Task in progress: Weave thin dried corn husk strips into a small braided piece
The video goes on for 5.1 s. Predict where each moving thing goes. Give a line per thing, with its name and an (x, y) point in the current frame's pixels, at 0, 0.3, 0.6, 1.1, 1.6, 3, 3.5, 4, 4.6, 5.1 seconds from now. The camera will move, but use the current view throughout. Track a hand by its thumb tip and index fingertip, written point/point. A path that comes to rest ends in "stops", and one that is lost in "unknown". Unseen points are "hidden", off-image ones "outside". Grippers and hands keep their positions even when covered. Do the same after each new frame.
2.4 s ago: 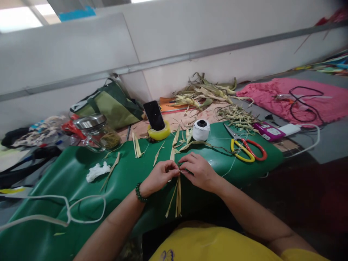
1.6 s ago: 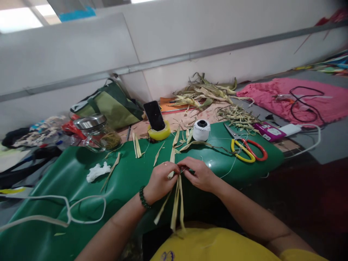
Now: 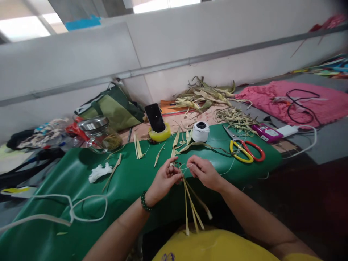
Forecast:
bundle of dried corn husk strips: (185, 188) (181, 187) (184, 185) (185, 187) (187, 182) hidden hidden (133, 187) (173, 182) (189, 187)
scissors with red and yellow handles: (241, 146) (241, 146) (241, 146) (241, 146) (241, 146) (241, 146) (241, 146) (242, 144) (310, 189) (255, 215)
strand of white thread: (186, 168) (192, 164) (194, 167) (189, 171) (192, 169) hidden hidden (160, 184) (178, 175) (189, 172)
left hand: (185, 174)/(180, 158) (181, 170)/(179, 159) (186, 170)/(182, 166) (189, 170)/(183, 169) (198, 172)/(189, 170) unknown
right hand: (187, 164)/(189, 169) (203, 159)/(203, 165) (210, 157)/(204, 149) (193, 169)/(192, 174) (190, 173)/(186, 172) (254, 144)/(247, 143) (238, 133)/(235, 133) (246, 141)/(243, 136) (290, 191)/(287, 176) (254, 231)/(232, 215)

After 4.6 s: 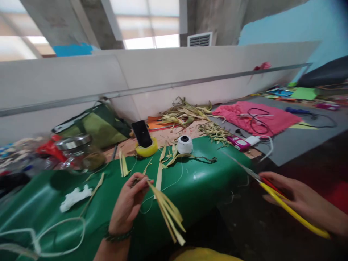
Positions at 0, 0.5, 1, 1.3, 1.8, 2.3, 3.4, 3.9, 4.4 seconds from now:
bundle of dried corn husk strips: (158, 196) (173, 199) (180, 195) (184, 195) (183, 194) (181, 195) (181, 199) (181, 201) (185, 204)
scissors with red and yellow handles: (269, 187) (232, 217) (218, 210) (217, 208) (218, 207) (214, 209) (213, 214) (216, 219) (212, 216)
strand of white thread: (163, 188) (173, 184) (179, 177) (182, 176) (181, 175) (181, 176) (179, 178) stops
left hand: (149, 179)/(142, 180) (166, 181)/(160, 185) (174, 180)/(168, 184) (178, 179)/(172, 183) (176, 180)/(171, 183) (175, 181)/(171, 186) (174, 184)/(169, 189) (173, 188)/(169, 193) (176, 191)/(173, 195)
right hand: (257, 191)/(254, 178) (232, 233)/(215, 222) (215, 216)/(217, 231) (214, 214)/(216, 229) (213, 212)/(218, 226) (208, 213)/(214, 228) (206, 221)/(209, 232) (211, 238)/(206, 231) (205, 229)/(208, 230)

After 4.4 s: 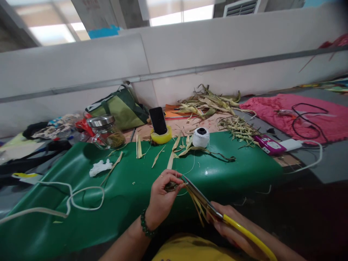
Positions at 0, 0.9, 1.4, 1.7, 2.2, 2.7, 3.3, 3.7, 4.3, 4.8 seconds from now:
bundle of dried corn husk strips: (192, 197) (192, 197) (194, 200) (197, 201) (199, 203) (148, 183) (161, 163) (155, 159) (162, 158) (154, 137)
scissors with red and yellow handles: (221, 217) (221, 217) (218, 215) (217, 214) (216, 213) (257, 147) (246, 149) stops
left hand: (185, 182)/(182, 185) (184, 181)/(181, 184) (186, 184)/(182, 188) (187, 187)/(185, 191) (188, 187)/(186, 192) (132, 168)/(128, 173) (159, 140)/(153, 128) (150, 136)/(154, 140) (148, 141)/(157, 147) (158, 144)/(164, 150)

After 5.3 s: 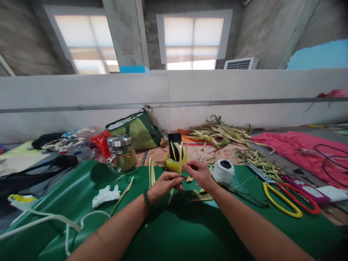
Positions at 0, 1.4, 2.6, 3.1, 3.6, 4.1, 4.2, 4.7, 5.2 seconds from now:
bundle of dried corn husk strips: (180, 165) (175, 171) (177, 170) (173, 172) (178, 176) (177, 176) (180, 177) stops
left hand: (185, 179)/(187, 183) (184, 176)/(184, 177) (181, 172)/(182, 176) (177, 167)/(176, 169) (182, 175)/(182, 174) (182, 176)/(180, 178) (183, 178)/(181, 179) (186, 181)/(181, 182) (188, 183)/(186, 183)
right hand: (182, 166)/(183, 169) (181, 170)/(184, 170) (184, 168)/(183, 170) (175, 188)/(168, 189) (180, 176)/(179, 176) (183, 177)/(175, 177) (182, 175)/(179, 178) (183, 168)/(188, 175) (180, 172)/(181, 177)

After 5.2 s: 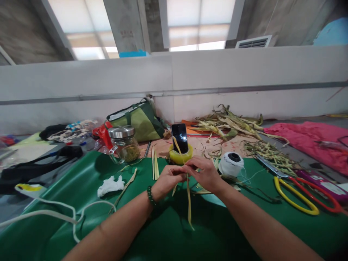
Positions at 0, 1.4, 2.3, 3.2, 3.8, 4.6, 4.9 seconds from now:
bundle of dried corn husk strips: (186, 170) (182, 163) (181, 163) (182, 168) stops
left hand: (192, 176)/(190, 176) (187, 164)/(183, 166) (188, 167)/(186, 170) (189, 168)/(185, 168) (184, 162)/(185, 167) (183, 161)/(185, 171) (186, 165)/(183, 173)
right hand: (184, 165)/(184, 169) (185, 164)/(190, 171) (186, 165)/(189, 167) (181, 177)/(185, 186) (185, 174)/(188, 181) (186, 166)/(187, 168) (182, 167)/(184, 167)

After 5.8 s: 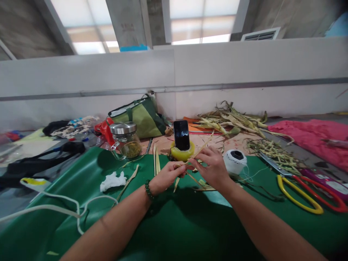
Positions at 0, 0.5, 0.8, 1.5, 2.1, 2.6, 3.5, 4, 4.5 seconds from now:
bundle of dried corn husk strips: (186, 165) (176, 162) (178, 162) (182, 162) (183, 161) (185, 167) (184, 173) (185, 173) (185, 170)
left hand: (191, 167)/(192, 175) (185, 161)/(185, 163) (187, 169)/(186, 168) (186, 162)/(193, 171) (187, 162)/(190, 170) (191, 170)/(192, 179) (191, 177)/(187, 190) (194, 175)/(190, 187) (193, 173)/(189, 184)
right hand: (190, 157)/(192, 161) (181, 173)/(176, 174) (175, 174)/(176, 176) (202, 152)/(201, 160) (190, 162)/(187, 164) (187, 168)/(190, 176) (185, 172)/(182, 171) (184, 166)/(185, 164) (187, 167)/(188, 175)

